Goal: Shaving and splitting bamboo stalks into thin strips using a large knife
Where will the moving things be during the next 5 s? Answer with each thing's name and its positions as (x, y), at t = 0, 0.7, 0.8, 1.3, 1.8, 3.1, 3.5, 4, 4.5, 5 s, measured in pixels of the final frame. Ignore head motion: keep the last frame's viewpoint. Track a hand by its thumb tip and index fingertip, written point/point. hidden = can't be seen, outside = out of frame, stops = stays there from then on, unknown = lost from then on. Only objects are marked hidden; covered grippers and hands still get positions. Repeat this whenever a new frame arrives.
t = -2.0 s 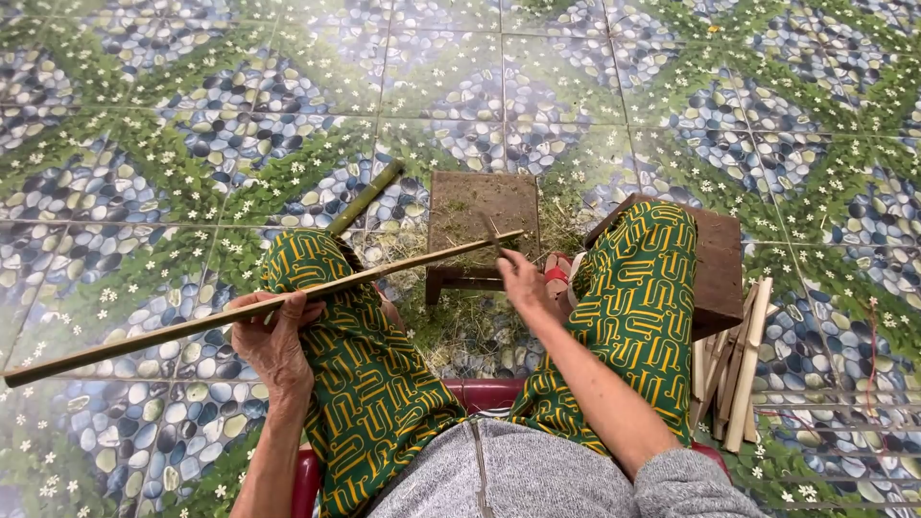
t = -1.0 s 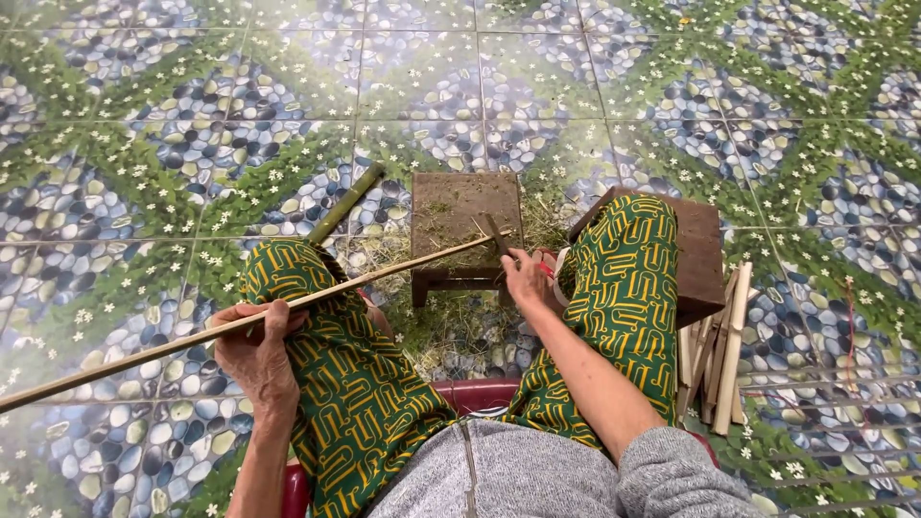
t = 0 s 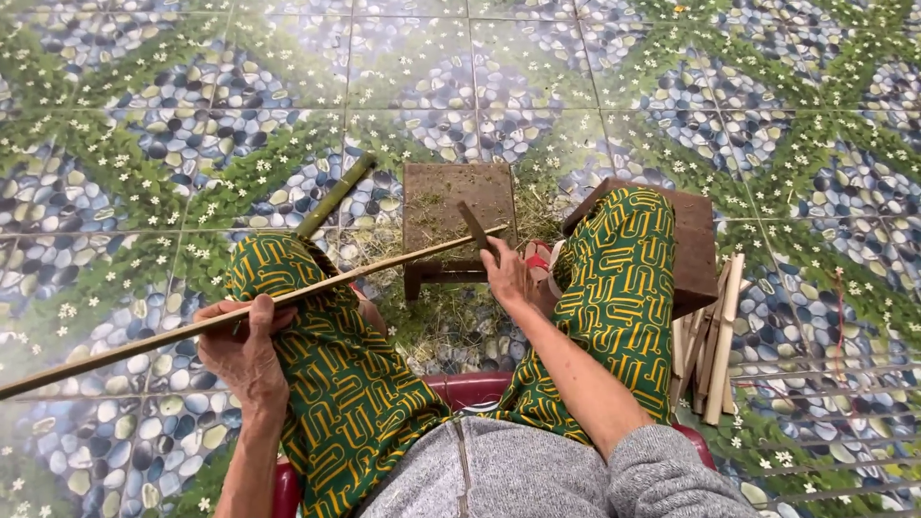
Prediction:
long split green bamboo strip: (299, 295) (306, 292) (302, 294) (299, 293) (285, 289) stops
large knife with wooden handle: (491, 255) (489, 256) (520, 256) (464, 264) (454, 272) (493, 254) (503, 254) (497, 258) stops
left hand: (262, 288)/(244, 306) (265, 296)/(248, 308) (259, 299)/(244, 314) (260, 298)/(242, 312) (253, 300)/(241, 299) (253, 303)/(237, 294) stops
right hand: (481, 251)/(486, 240) (481, 252)/(486, 234) (519, 256)/(518, 253) (454, 260)/(456, 239) (438, 271)/(438, 254) (481, 252)/(482, 245) (492, 248)/(495, 245) stops

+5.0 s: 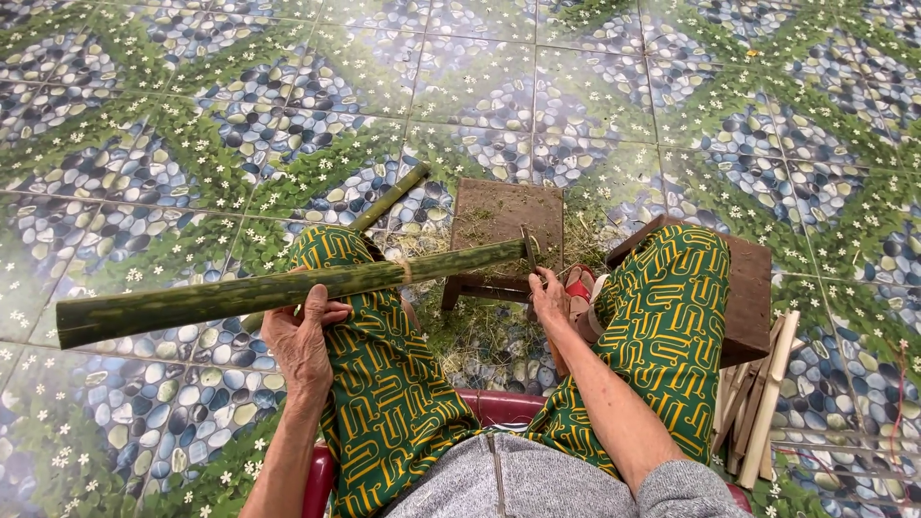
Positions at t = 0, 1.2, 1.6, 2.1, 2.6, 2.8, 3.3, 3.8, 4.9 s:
large knife with wooden handle: (537, 278) (513, 307) (516, 314) (514, 308) (516, 309) (519, 302) (519, 298) (518, 297) (495, 307)
left hand: (318, 288)/(306, 277) (314, 260)/(303, 251) (327, 272)/(325, 254) (341, 269)/(327, 256) stops
right hand: (534, 272)/(537, 267) (509, 282)/(507, 280) (513, 301)/(516, 297) (509, 292)/(510, 282) (509, 292)/(510, 283) (508, 288)/(515, 279) (501, 293)/(528, 257) (497, 296)/(515, 273) (490, 289)/(490, 304)

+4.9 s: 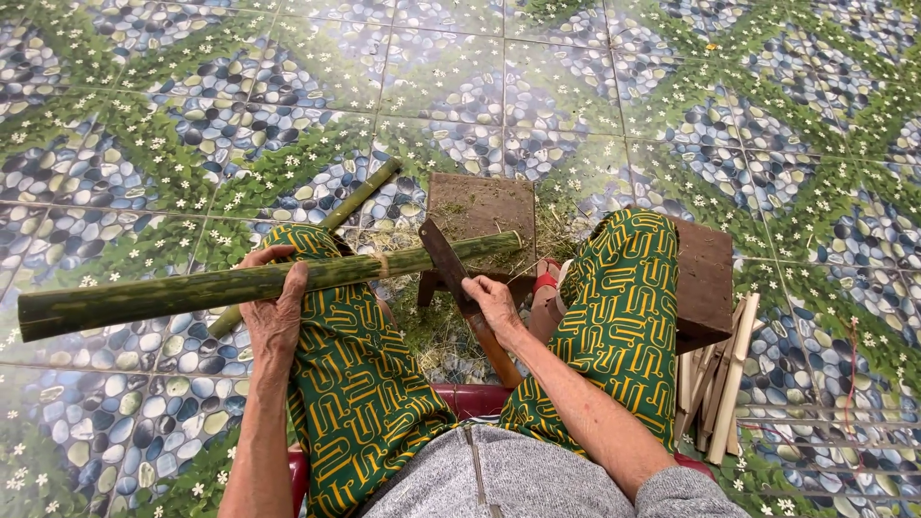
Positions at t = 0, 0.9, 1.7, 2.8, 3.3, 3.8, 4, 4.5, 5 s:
large knife with wooden handle: (468, 299) (482, 289) (489, 281) (481, 287) (484, 286) (470, 292) (507, 285) (501, 285) (493, 285)
right hand: (462, 281)/(463, 297) (468, 276)/(481, 248) (474, 285)/(479, 260) (482, 302)/(481, 294) (490, 299)/(489, 284) (467, 301)/(464, 293) (508, 292)/(509, 302) (502, 294)/(500, 293) (493, 289)/(494, 288)

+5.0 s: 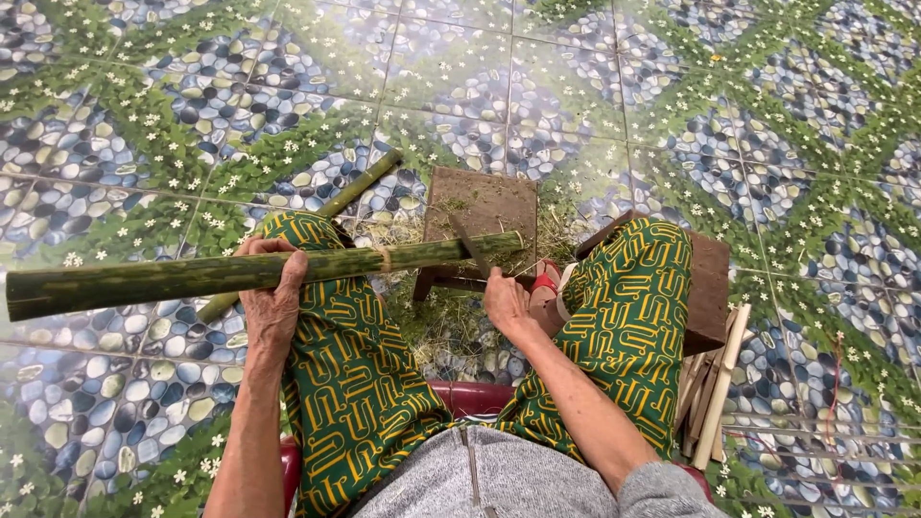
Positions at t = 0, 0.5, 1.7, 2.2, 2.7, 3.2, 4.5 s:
large knife with wooden handle: (491, 282) (501, 280) (507, 291) (507, 291) (506, 289) (507, 289) (487, 277)

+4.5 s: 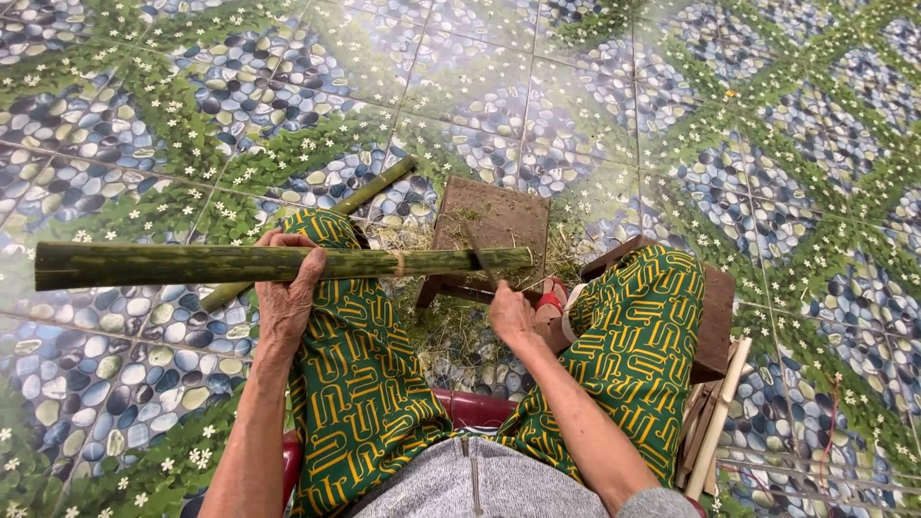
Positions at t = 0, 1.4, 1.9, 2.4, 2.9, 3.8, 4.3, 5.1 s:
long split green bamboo strip: (337, 265) (336, 263) (335, 262) (334, 263) (343, 263) (350, 262) stops
large knife with wooden handle: (498, 292) (513, 297) (505, 294) (513, 298) (499, 282) (482, 300) (453, 301) (446, 246)
left hand: (320, 245)/(309, 243) (320, 246)/(310, 244) (320, 246)/(309, 241) (317, 247)/(308, 244) (323, 248)/(312, 248) (340, 263)/(326, 256) (347, 271)/(328, 246) (351, 275)/(341, 256)
right hand: (493, 306)/(490, 299) (511, 292)/(506, 309) (501, 304)/(499, 302) (512, 306)/(511, 302) (483, 264)/(489, 281) (473, 273)/(470, 283) (441, 277)/(437, 290) (412, 248)/(425, 251)

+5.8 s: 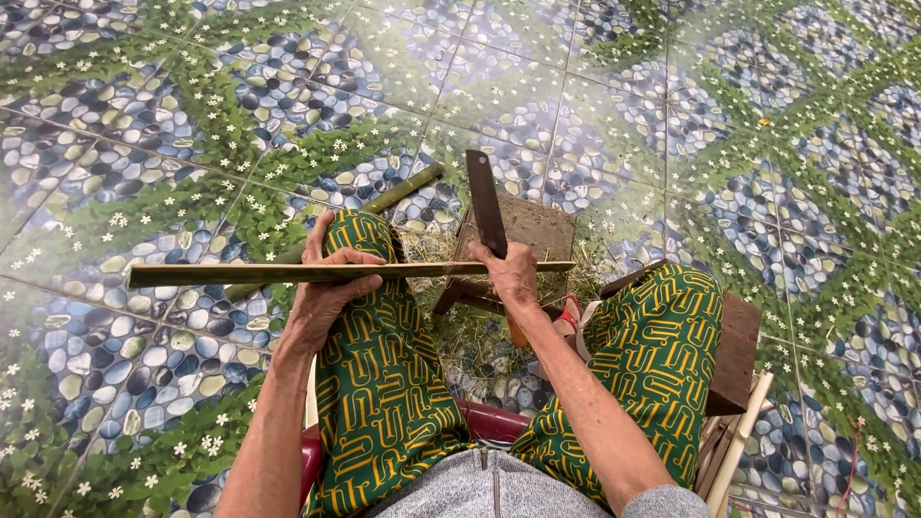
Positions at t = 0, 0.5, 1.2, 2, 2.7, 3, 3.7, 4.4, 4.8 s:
long split green bamboo strip: (383, 270) (384, 270) (383, 269) (382, 272) (414, 254) stops
large knife with wooden handle: (498, 256) (477, 264) (471, 256) (497, 288) (511, 272) (495, 311) (488, 311) (472, 300) (460, 297)
left hand: (383, 280)/(376, 259) (384, 279)/(376, 261) (383, 279)/(376, 259) (383, 282)/(376, 260) (377, 271)/(359, 252) (379, 271)/(358, 246) (378, 268)/(361, 253) (388, 265)/(338, 205) (385, 273)/(333, 216)
right hand: (473, 245)/(484, 263) (446, 263)/(450, 258) (443, 250)/(455, 251) (486, 261)/(480, 263) (518, 242)/(526, 246) (494, 277)/(484, 291) (481, 282)/(475, 298) (471, 326)/(468, 287) (460, 318)/(458, 289)

